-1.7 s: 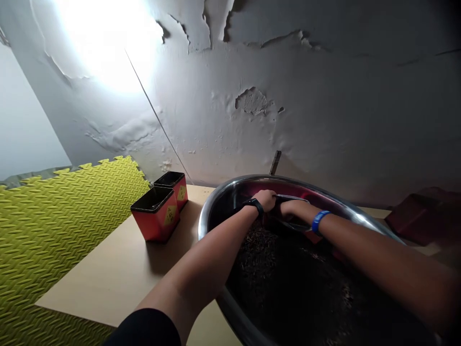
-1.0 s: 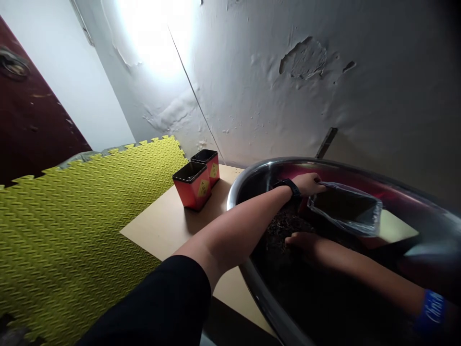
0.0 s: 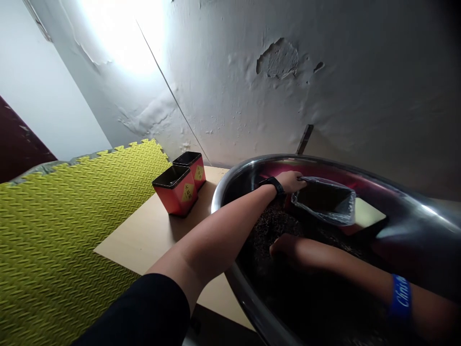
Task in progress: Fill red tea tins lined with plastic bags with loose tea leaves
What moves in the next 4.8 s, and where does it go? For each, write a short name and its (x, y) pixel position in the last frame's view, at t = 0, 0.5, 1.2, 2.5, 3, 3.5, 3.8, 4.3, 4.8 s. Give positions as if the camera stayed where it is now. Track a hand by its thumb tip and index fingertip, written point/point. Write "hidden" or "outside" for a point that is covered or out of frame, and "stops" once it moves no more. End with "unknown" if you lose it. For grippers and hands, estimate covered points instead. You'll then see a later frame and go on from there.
red tea tin lined with a plastic bag: (324, 204) (321, 200) (321, 202) (321, 197) (317, 204) (322, 198) (323, 193) (324, 198) (322, 200)
right hand: (285, 258)/(271, 260) (316, 200)/(309, 199) (291, 243)/(277, 246) (302, 238)/(287, 238) (315, 196)/(301, 193) (308, 285)/(285, 270) (304, 226)/(292, 220) (294, 228)/(285, 221) (303, 278)/(282, 269)

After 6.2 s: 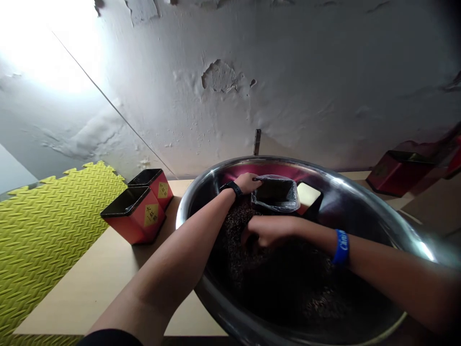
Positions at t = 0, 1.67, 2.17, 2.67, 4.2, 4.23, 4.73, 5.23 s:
right hand: (258, 250)/(244, 252) (269, 193)/(264, 189) unknown

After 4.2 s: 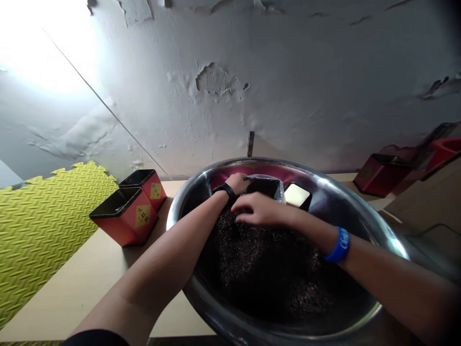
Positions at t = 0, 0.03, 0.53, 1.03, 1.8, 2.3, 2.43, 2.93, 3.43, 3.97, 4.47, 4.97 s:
right hand: (240, 221)/(230, 215) (242, 237)/(228, 229) (250, 267)/(236, 271) (248, 202)/(241, 198) (242, 250)/(231, 242) (237, 223)/(233, 216) (235, 265)/(222, 237) (246, 262)/(233, 261) (246, 204)/(243, 204) (247, 292)/(231, 272) (249, 202)/(240, 197) (237, 248)/(233, 231)

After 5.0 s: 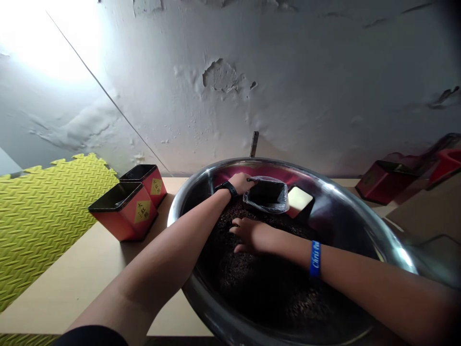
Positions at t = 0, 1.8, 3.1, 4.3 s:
right hand: (238, 249)/(234, 231) (244, 251)/(231, 250) (246, 225)/(232, 225) (244, 226)/(231, 224)

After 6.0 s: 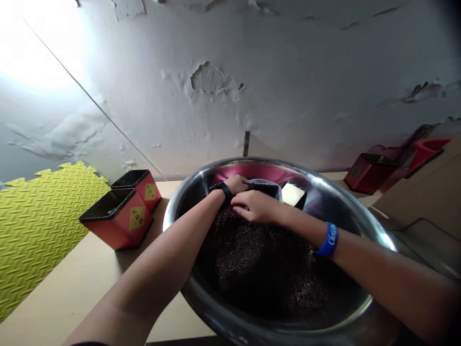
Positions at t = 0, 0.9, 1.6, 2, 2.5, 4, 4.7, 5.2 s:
right hand: (235, 212)/(232, 213) (242, 231)/(232, 221) (263, 291)/(238, 269) (248, 253)/(235, 247) (264, 201)/(258, 205) (247, 220)/(235, 218) (248, 304)/(227, 279) unknown

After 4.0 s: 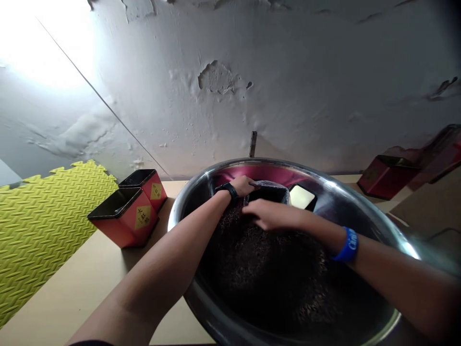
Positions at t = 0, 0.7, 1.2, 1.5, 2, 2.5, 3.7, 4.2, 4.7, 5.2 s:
right hand: (254, 224)/(241, 221) (254, 314)/(232, 284) unknown

